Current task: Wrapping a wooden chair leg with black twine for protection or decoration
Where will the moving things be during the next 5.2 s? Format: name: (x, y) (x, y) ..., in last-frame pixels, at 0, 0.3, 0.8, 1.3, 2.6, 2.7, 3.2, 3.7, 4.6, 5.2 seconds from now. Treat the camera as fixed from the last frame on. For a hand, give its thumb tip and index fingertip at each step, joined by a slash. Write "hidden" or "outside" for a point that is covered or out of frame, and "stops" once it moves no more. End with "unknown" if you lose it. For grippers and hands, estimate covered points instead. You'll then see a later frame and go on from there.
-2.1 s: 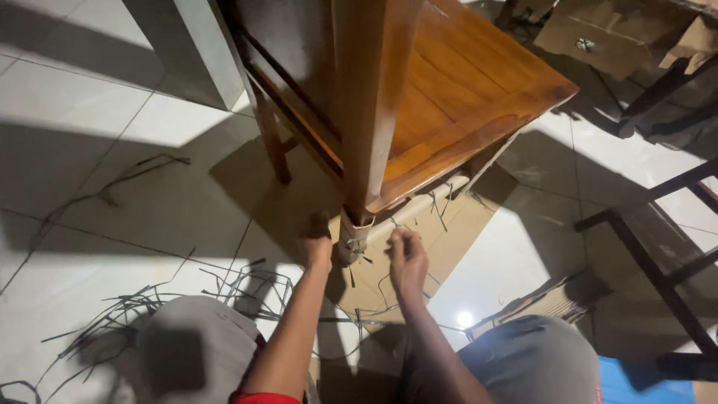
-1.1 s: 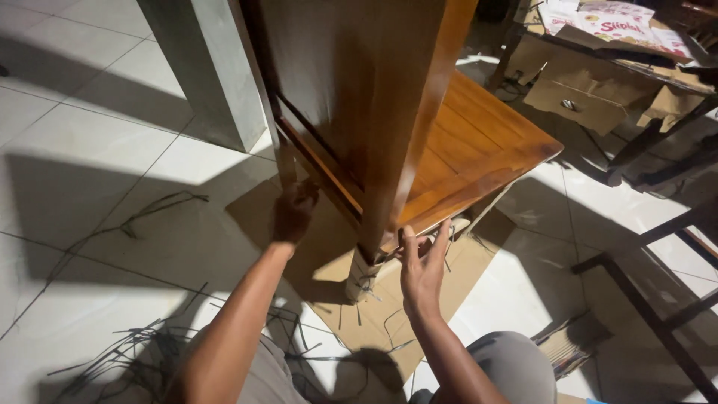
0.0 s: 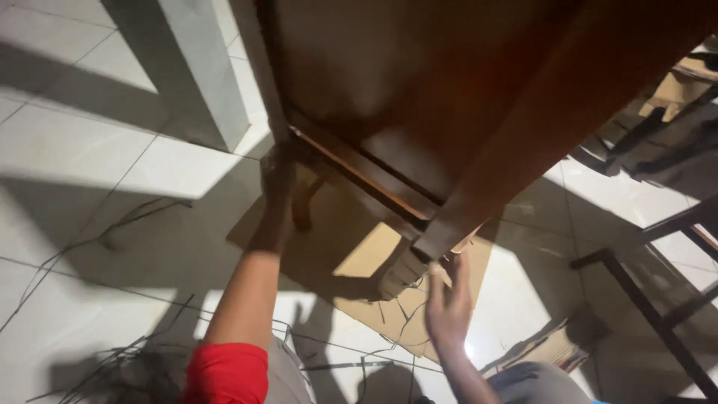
varnished wooden chair: (398, 129) (405, 135) (409, 122) (415, 115) (406, 152) (404, 154) (410, 142) stops
stack of curled cardboard pieces: (550, 348) (550, 348) (550, 348) (550, 348) (550, 348) (550, 348) (550, 348) (550, 348) (550, 348) (604, 367)
left hand: (285, 149)/(297, 152) (272, 135)/(290, 145) (297, 159)/(290, 148) (314, 202)/(311, 210) (415, 282)/(400, 272) (420, 284)/(404, 274) (362, 294)/(358, 292) (360, 321)/(363, 317) (450, 359)/(450, 357) (465, 366)/(465, 365)
right hand: (433, 271)/(459, 245) (402, 270)/(455, 255) (425, 249)/(476, 229) (472, 192)/(521, 172) (410, 296)/(417, 257) (411, 297)/(421, 259) (417, 338)/(435, 311) (401, 361)/(413, 342) (465, 391)/(482, 385) outside/(482, 400)

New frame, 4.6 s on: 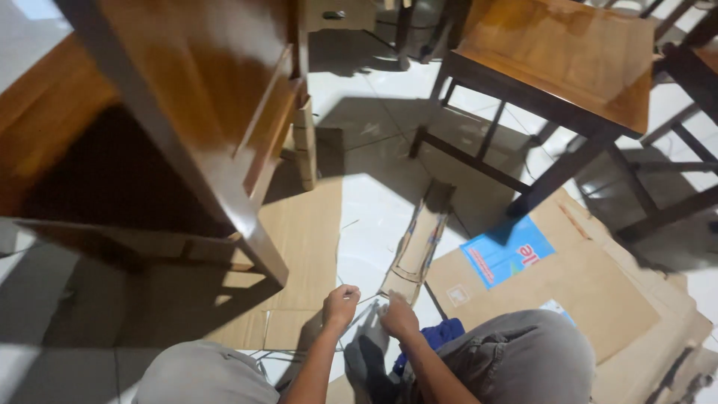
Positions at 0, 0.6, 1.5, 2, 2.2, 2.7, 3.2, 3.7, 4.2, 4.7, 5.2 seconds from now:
curved cardboard sleeve piece: hidden hidden hidden (419, 250) (419, 252) (405, 249) (405, 246) (411, 275) (315, 296) (289, 287) (282, 279)
stack of curled cardboard pieces: (417, 245) (419, 241) (429, 261) (437, 252) (436, 254) (422, 270) (424, 259) (425, 284) stops
left hand: (356, 294)/(357, 293) (370, 291)/(371, 289) (379, 301)/(394, 295) (378, 301)/(384, 293) (382, 304)/(383, 292) (370, 298)/(372, 288) (368, 278)/(373, 269) (386, 330)/(391, 317) (328, 313)/(293, 301) (310, 285)/(288, 304) (304, 275)/(303, 290)
right hand: (381, 308)/(393, 292) (402, 307)/(402, 301) (387, 304)/(379, 307) (393, 303)/(378, 304) (391, 311)/(380, 309) (405, 324)/(390, 332) (394, 294)/(382, 300) (405, 290)/(408, 284) (328, 304)/(322, 299) (311, 298)/(310, 294) (291, 291)/(298, 262)

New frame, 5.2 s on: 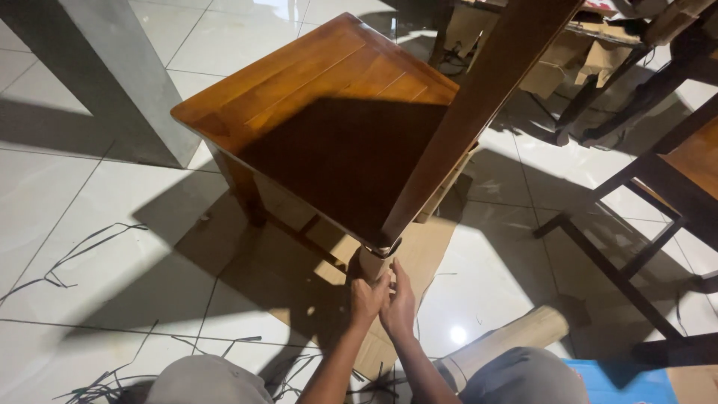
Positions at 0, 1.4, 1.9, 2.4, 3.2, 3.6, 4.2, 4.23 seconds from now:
curved cardboard sleeve piece: (376, 267) (357, 289) stops
short piece of black twine: hidden hidden hidden hidden (180, 395) (195, 388) (287, 352) (290, 350)
left hand: (389, 275)/(380, 289) (312, 333)/(291, 319) (267, 385)/(245, 376) outside/(235, 394) (183, 396)/(170, 396) (172, 380)/(172, 369) (290, 367)/(289, 359) (293, 366)/(292, 359)
right hand: (380, 281)/(395, 260) (358, 339)/(375, 327) (296, 388)/(305, 384) (287, 394)/(293, 385) (275, 389)/(283, 381) (249, 367)/(250, 368) (273, 320)/(264, 320) (276, 319)/(267, 319)

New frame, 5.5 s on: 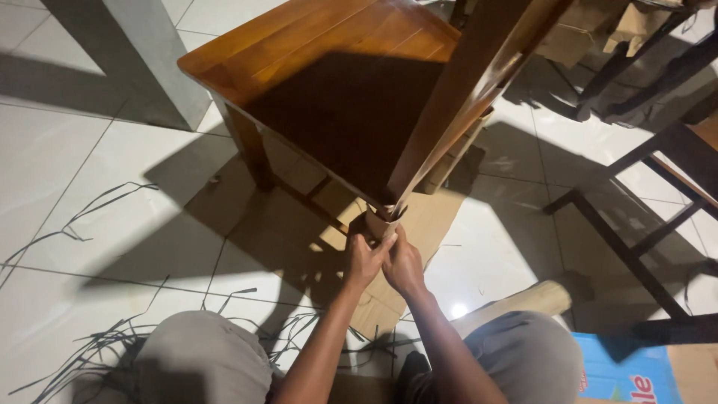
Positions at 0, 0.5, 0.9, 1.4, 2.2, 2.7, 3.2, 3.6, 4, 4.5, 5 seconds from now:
short piece of black twine: hidden (422, 256) (435, 255) (415, 247) (373, 266) (349, 277) (365, 241) (368, 238) (369, 229) (379, 229) (384, 236)
left hand: (403, 235)/(386, 235) (403, 230)/(382, 212) (403, 225)/(381, 213) (401, 228)/(390, 222) (382, 243)/(381, 222) (374, 251)/(376, 239) (373, 213)/(369, 216) (354, 209)/(361, 211) (363, 227)/(360, 224) (373, 234)/(374, 234) (379, 236)/(380, 236)
right hand: (383, 250)/(395, 227) (432, 251)/(424, 251) (437, 255)/(429, 256) (417, 221)/(408, 217) (368, 234)/(388, 216) (364, 235)/(386, 224) (366, 232)/(390, 222) (368, 232)/(388, 221) (370, 229)/(388, 221) (384, 234)/(406, 214) (392, 253)/(389, 236)

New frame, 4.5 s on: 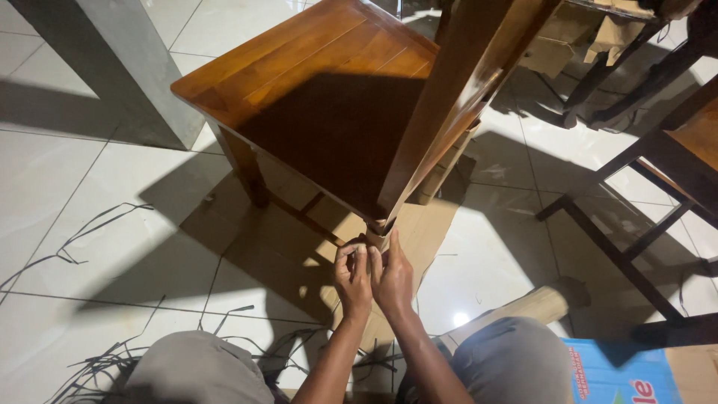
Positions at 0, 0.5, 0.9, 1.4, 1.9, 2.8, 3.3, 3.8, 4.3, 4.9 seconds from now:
short piece of black twine: (368, 245) (373, 251) (371, 257) (369, 262) (364, 258) (369, 255) (377, 257) (379, 265) (382, 269) (374, 258)
left hand: (363, 249)/(364, 249) (369, 252)/(369, 252) (372, 257)/(374, 256) (367, 271)/(369, 269) (364, 276)/(369, 270) (363, 256)/(368, 258) (369, 253)/(366, 254) (372, 264)/(375, 264) (376, 263)/(378, 262) (365, 264)/(367, 263)
right hand: (373, 250)/(394, 229) (382, 269)/(378, 252) (368, 284)/(360, 283) (377, 273)/(376, 268) (365, 256)/(366, 259) (375, 261)/(373, 268) (385, 269)/(384, 274) (390, 285)/(382, 279) (397, 279)/(393, 269) (379, 263)/(379, 259)

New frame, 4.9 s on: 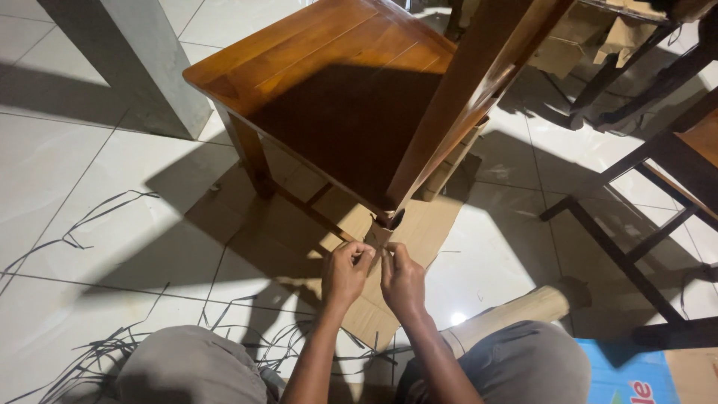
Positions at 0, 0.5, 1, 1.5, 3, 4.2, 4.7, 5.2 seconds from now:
left hand: (370, 254)/(373, 253) (371, 249)/(376, 250) (370, 238)/(377, 244) (378, 254)/(385, 245) (363, 246)/(366, 245) (373, 251)/(377, 252) (361, 247)/(363, 251) (362, 238)/(363, 237)
right hand: (384, 253)/(384, 249) (380, 250)/(380, 247) (388, 247)/(382, 253) (380, 252)/(380, 255) (385, 251)/(388, 246) (395, 236)/(391, 240) (395, 244)/(391, 243) (384, 255)/(379, 246)

